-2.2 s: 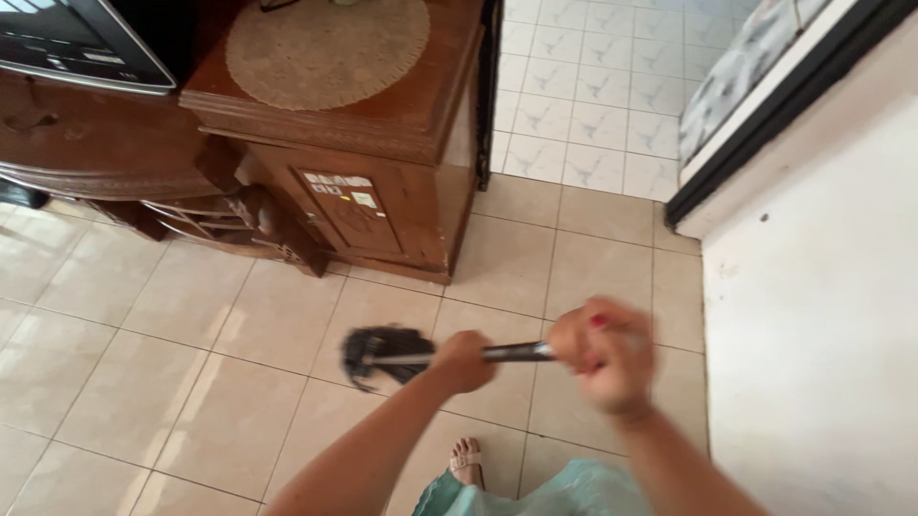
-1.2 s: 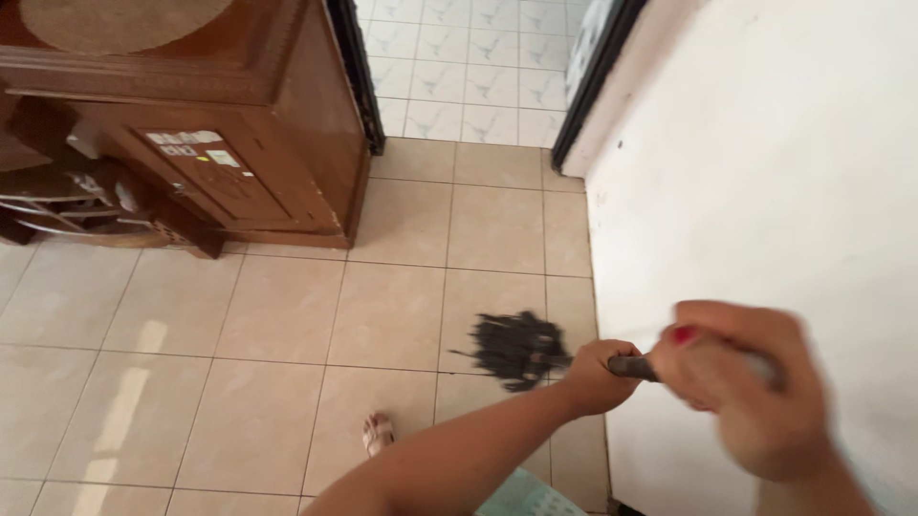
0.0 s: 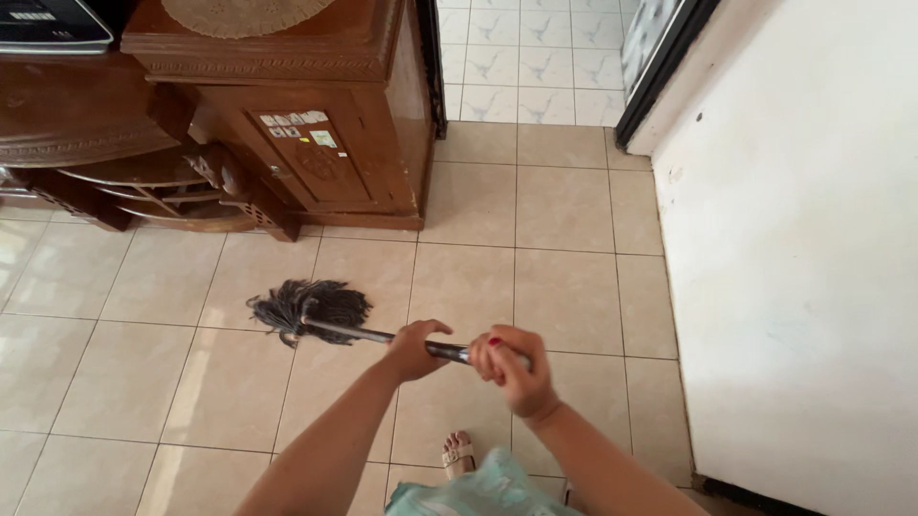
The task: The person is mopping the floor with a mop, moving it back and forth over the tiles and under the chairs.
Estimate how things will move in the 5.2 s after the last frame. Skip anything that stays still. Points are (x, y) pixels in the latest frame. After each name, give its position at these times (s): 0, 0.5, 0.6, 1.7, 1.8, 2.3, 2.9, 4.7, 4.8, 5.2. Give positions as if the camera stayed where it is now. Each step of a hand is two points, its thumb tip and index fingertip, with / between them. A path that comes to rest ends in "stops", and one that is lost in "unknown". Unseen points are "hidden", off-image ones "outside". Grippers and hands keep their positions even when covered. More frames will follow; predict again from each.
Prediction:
string mop with dark grey head and metal handle: (318, 318) (593, 385) (654, 389) (301, 345) (307, 351) (589, 424) (689, 465) outside outside outside
left hand: (449, 359)/(448, 332) (778, 407)/(757, 378) (805, 422)/(774, 405) (433, 384)/(424, 364) (433, 394)/(434, 363) (804, 466)/(795, 424) (772, 500)/(745, 491) (686, 514)/outside outside (552, 494)/(518, 497)
right hand: (498, 341)/(498, 349) outside outside (484, 375)/(480, 390) (496, 374)/(492, 379) outside outside outside outside outside

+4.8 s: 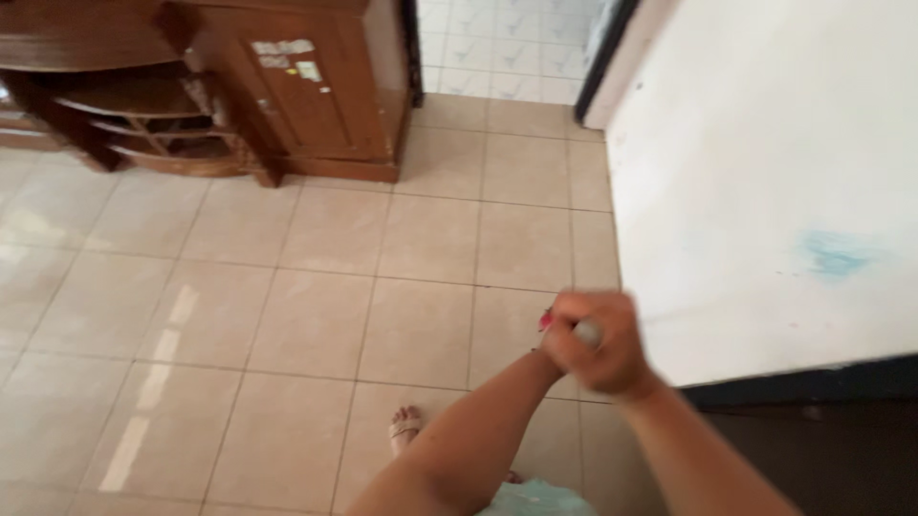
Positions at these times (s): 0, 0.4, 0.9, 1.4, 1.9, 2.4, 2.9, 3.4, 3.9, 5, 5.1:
string mop with dark grey head and metal handle: (585, 333) (333, 310) (210, 276) (199, 254) (184, 250) (221, 273) (515, 386) (552, 416) (190, 418) (585, 502) (602, 497)
left hand: (613, 313)/(621, 310) (468, 278)/(444, 294) (347, 304)/(337, 284) (339, 282)/(328, 265) (327, 280)/(319, 266) (364, 311)/(359, 293) (657, 395)/(646, 385) (646, 446)/(629, 430) (355, 418)/(341, 418) outside outside
right hand: (556, 316)/(570, 329) (460, 182)/(478, 212) (343, 271)/(335, 283) (325, 246)/(331, 272) (312, 245)/(313, 266) (389, 282)/(384, 284) (770, 355)/(772, 405) (635, 447)/(624, 469) (329, 446)/(334, 472) outside outside

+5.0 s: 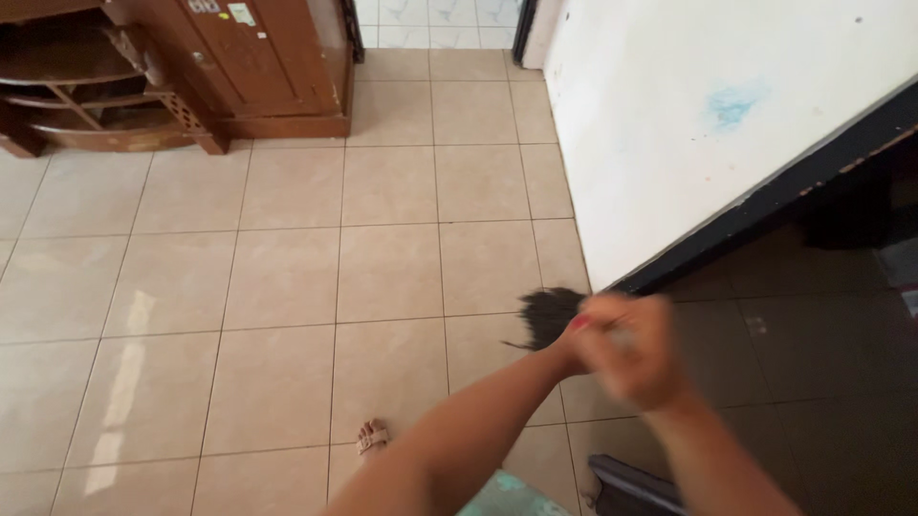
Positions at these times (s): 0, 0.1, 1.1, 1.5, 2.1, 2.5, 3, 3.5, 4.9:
string mop with dark grey head and metal handle: (552, 315) (566, 308) (104, 347) (220, 378) (586, 388) (527, 419) outside outside outside
left hand: (636, 344)/(632, 336) (636, 344)/(633, 337) (271, 367)/(268, 367) (443, 366)/(437, 355) (696, 420)/(685, 408) (616, 421)/(603, 417) (304, 457)/(299, 464) (321, 462)/(318, 458) outside
right hand: (587, 330)/(597, 338) (565, 340)/(582, 354) (261, 338)/(277, 367) (505, 304)/(505, 348) (746, 407)/(750, 431) (570, 479)/(578, 483) outside (339, 483)/(336, 507) outside

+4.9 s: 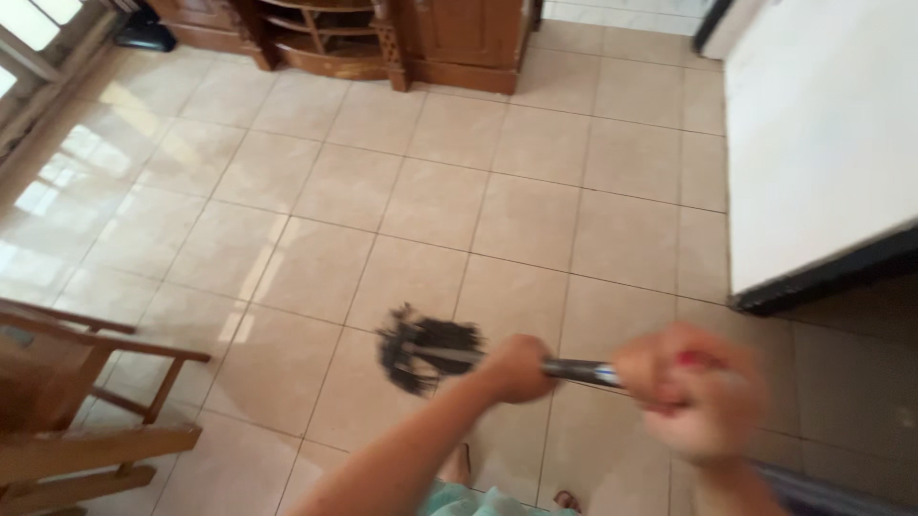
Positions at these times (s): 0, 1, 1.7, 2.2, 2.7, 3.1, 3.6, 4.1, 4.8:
string mop with dark grey head and metal handle: (427, 351) (743, 471) (469, 492) (232, 409) outside outside outside outside outside
left hand: (556, 378)/(539, 382) outside outside/(611, 510) (381, 424)/(380, 419) outside outside outside outside outside
right hand: (673, 374)/(679, 395) outside outside (393, 492)/outside outside outside outside outside outside

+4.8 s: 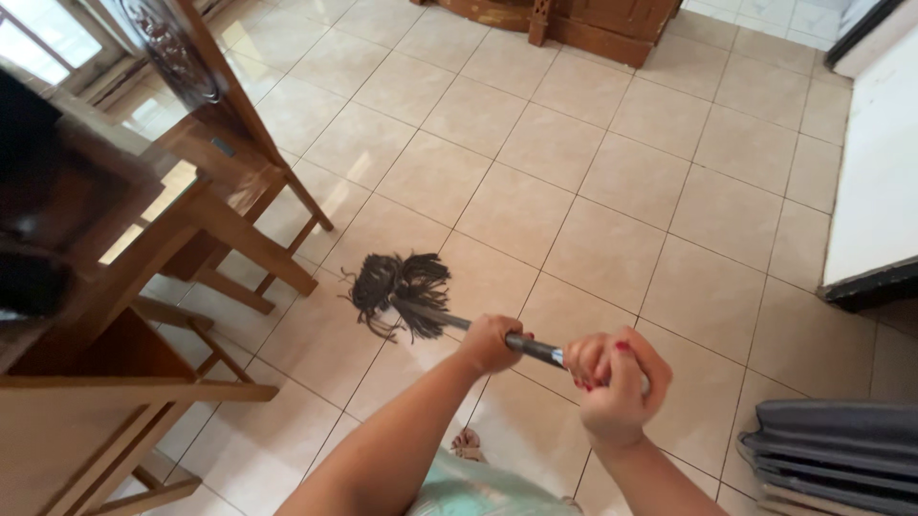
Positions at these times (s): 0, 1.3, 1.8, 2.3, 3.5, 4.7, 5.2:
string mop with dark grey head and metal handle: (403, 298) (376, 336) (379, 391) (304, 418) (95, 358) (338, 305) (334, 318)
left hand: (535, 337)/(516, 347) (516, 356)/(503, 361) (508, 365)/(501, 372) (431, 389)/(420, 404) (270, 363)/(257, 375) (500, 320)/(493, 324) (498, 314)/(491, 326)
right hand: (623, 342)/(614, 374) (594, 372)/(590, 379) (591, 375)/(602, 409) (455, 442)/(470, 461) (170, 397)/(185, 414) (473, 321)/(470, 336) (557, 277)/(556, 306)

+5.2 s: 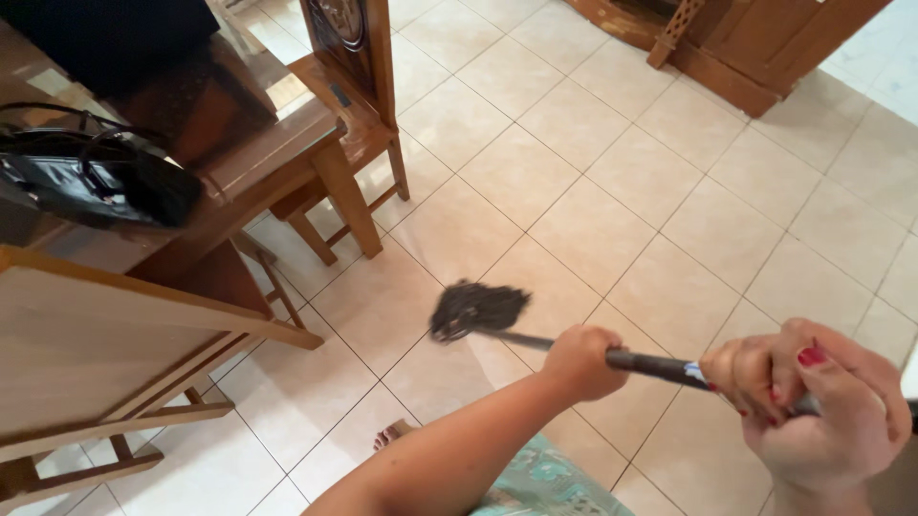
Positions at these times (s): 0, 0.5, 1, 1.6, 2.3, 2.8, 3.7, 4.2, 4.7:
string mop with dark grey head and metal handle: (476, 314) (527, 289) (544, 292) (544, 313) (536, 301) (351, 371) outside (120, 495) (160, 448)
left hand: (626, 351)/(614, 361) (659, 343)/(649, 351) (650, 351)/(635, 358) (650, 372)/(632, 381) (642, 344)/(630, 349) (505, 371)/(498, 385) outside (325, 427)/(330, 413) (334, 413)/(331, 407)
right hand: (814, 368)/(800, 396) (819, 381)/(812, 418) (783, 426)/(784, 446) (801, 438)/(802, 476) (781, 402)/(780, 420) (590, 463)/(600, 474) outside outside outside

